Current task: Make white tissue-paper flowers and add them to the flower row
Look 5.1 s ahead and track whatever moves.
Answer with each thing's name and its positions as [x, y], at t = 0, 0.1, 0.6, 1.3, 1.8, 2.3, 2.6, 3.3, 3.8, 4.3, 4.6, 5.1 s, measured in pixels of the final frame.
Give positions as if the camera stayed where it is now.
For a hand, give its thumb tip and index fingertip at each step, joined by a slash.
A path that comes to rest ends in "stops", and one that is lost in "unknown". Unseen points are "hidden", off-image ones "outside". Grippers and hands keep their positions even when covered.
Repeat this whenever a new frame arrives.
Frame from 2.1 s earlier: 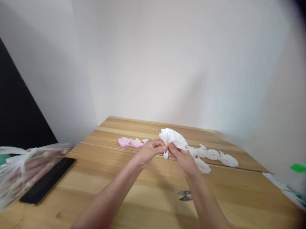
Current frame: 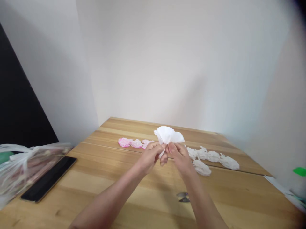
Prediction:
white pleated tissue-paper flower: [168, 136] [166, 136] [167, 138] [172, 137] [168, 135] [166, 138] [166, 141] [159, 145] [158, 144] [156, 145] [161, 150] [153, 163]
left hand: [166, 145]/[166, 155] [165, 144]/[164, 152] [165, 146]/[156, 155] [165, 147]/[162, 156] [164, 146]/[165, 153] [163, 147]/[163, 149] [161, 151]/[160, 153] [160, 155]/[161, 152] [163, 152]/[163, 148] [158, 151]/[157, 153] [156, 158]/[158, 160] [154, 170]/[155, 168]
right hand: [167, 143]/[161, 153] [169, 142]/[162, 150] [164, 145]/[157, 149] [165, 142]/[164, 141] [165, 142]/[162, 141] [166, 141]/[161, 141] [167, 143]/[163, 143] [160, 148]/[161, 139] [160, 145]/[169, 133] [168, 150]/[168, 148] [165, 161]/[165, 160] [173, 163]/[170, 155]

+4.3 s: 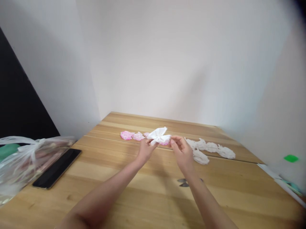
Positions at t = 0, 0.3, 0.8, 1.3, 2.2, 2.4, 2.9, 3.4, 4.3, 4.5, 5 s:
white pleated tissue-paper flower: [159, 136] [164, 141] [156, 152] [166, 143] [167, 134] [164, 133] [157, 132] [164, 129] [167, 132] stops
left hand: [161, 141]/[160, 143] [159, 148]/[160, 150] [158, 159]/[158, 157] [162, 146]/[165, 145] [166, 135]/[162, 135] [163, 131]/[160, 133] [160, 127]/[158, 131] [159, 125]/[159, 131] [168, 132]/[164, 130] [168, 132]/[165, 131] [167, 133]/[163, 127]
right hand: [171, 140]/[170, 139] [168, 150]/[168, 149] [175, 152]/[172, 145] [171, 142]/[169, 142] [172, 133]/[171, 136] [173, 133]/[172, 125] [165, 142]/[158, 138] [169, 137]/[165, 137] [172, 135]/[167, 134] stops

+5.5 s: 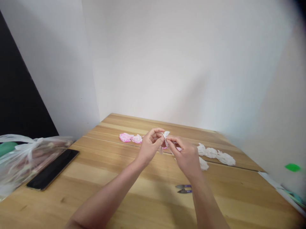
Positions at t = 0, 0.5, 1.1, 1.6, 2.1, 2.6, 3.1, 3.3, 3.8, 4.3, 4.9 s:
left hand: [166, 137]/[164, 132] [166, 136]/[164, 133] [166, 137]/[164, 144] [168, 140]/[166, 141] [167, 138]/[165, 140] [166, 138]/[164, 134] [165, 140]/[167, 133] [165, 140]/[167, 133] [164, 137]/[163, 131] [165, 139]/[165, 134] [167, 136]/[162, 139]
right hand: [168, 141]/[165, 141] [169, 141]/[165, 140] [172, 138]/[169, 137] [172, 138]/[168, 136] [172, 140]/[167, 136] [170, 141]/[166, 139] [169, 142]/[165, 139] [171, 142]/[166, 140] [173, 139]/[168, 141] [173, 137]/[172, 142] [170, 140]/[169, 143]

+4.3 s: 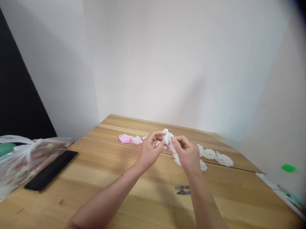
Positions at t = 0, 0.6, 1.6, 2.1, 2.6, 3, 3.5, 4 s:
left hand: [164, 141]/[165, 135] [166, 137]/[161, 140] [164, 138]/[160, 139] [162, 137]/[160, 139] [164, 140]/[159, 143] [164, 137]/[161, 140] [163, 139]/[162, 142] [162, 137]/[159, 146]

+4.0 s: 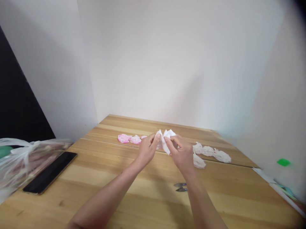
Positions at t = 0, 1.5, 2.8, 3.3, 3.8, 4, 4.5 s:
white pleated tissue-paper flower: [165, 138] [173, 120] [172, 125] [169, 125] stops
left hand: [160, 136]/[157, 145] [167, 123]/[166, 128] [159, 121]/[160, 124] [164, 129]/[165, 128] [163, 130]/[166, 133] [167, 132]/[168, 134] [160, 121]/[161, 125]
right hand: [167, 139]/[167, 145] [173, 125]/[172, 127] [175, 127]/[172, 130] [174, 127]/[172, 134] [171, 131]/[168, 126] [175, 130]/[170, 127] [177, 130]/[170, 127]

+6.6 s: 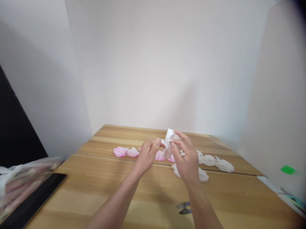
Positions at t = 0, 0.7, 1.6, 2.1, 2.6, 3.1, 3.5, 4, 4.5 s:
left hand: [159, 139]/[164, 149] [156, 138]/[155, 146] [155, 138]/[158, 145] [170, 148]/[163, 141] [160, 139]/[157, 144] [161, 140]/[158, 146] [159, 138]/[154, 145] [157, 136]/[153, 139] [159, 138]/[154, 134]
right hand: [173, 143]/[170, 143] [174, 142]/[170, 142] [174, 141]/[178, 152] [170, 144]/[172, 153] [172, 142]/[170, 145] [165, 144]/[165, 143] [165, 144]/[163, 141] [167, 143]/[164, 144] [164, 146]/[163, 145]

